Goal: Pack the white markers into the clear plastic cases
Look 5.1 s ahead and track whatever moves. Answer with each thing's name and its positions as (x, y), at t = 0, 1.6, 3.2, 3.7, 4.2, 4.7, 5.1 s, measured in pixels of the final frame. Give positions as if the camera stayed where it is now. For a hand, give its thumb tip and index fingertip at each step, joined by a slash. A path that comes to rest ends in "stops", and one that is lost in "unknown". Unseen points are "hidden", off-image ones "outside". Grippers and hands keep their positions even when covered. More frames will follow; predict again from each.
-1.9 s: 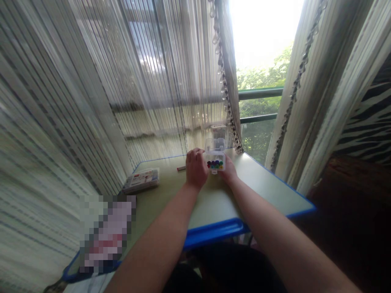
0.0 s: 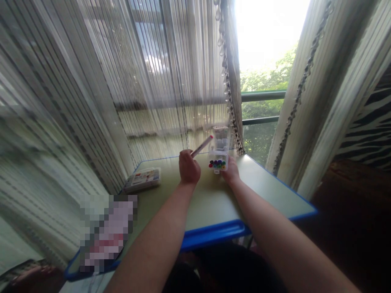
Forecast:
white marker with pink-red tip: (201, 147) (212, 160) hidden hidden hidden hidden hidden
left hand: (191, 160)/(194, 152) (210, 163)/(216, 160) (214, 163)/(217, 154) (219, 167)/(224, 158) (213, 163)/(216, 154) (216, 165)/(218, 162) (212, 163)/(214, 160)

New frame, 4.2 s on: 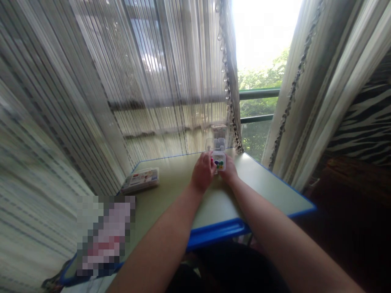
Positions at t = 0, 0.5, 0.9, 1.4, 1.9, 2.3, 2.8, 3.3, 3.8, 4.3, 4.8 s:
clear plastic marker case with hinged lid: (219, 160) (218, 161) (218, 161) (218, 161) (218, 161) (217, 162) (214, 162) (215, 161) (214, 160) (214, 156) (208, 155)
left hand: (212, 162)/(215, 152) (215, 164)/(217, 160) (211, 162)/(213, 159) (211, 164)/(214, 159) (208, 161)/(210, 159) (207, 162)/(209, 159) (209, 157)/(200, 147) (210, 152)/(197, 139) (204, 147)/(201, 137) (203, 147)/(207, 145) (201, 146)/(199, 140)
right hand: (216, 164)/(217, 157) (216, 164)/(217, 157) (216, 164)/(217, 157) (216, 164)/(218, 157) (216, 164)/(217, 156) (216, 164)/(217, 156) (214, 165)/(215, 157) (212, 167)/(211, 159) (212, 168)/(211, 164) (214, 164)/(213, 159) (212, 165)/(210, 157)

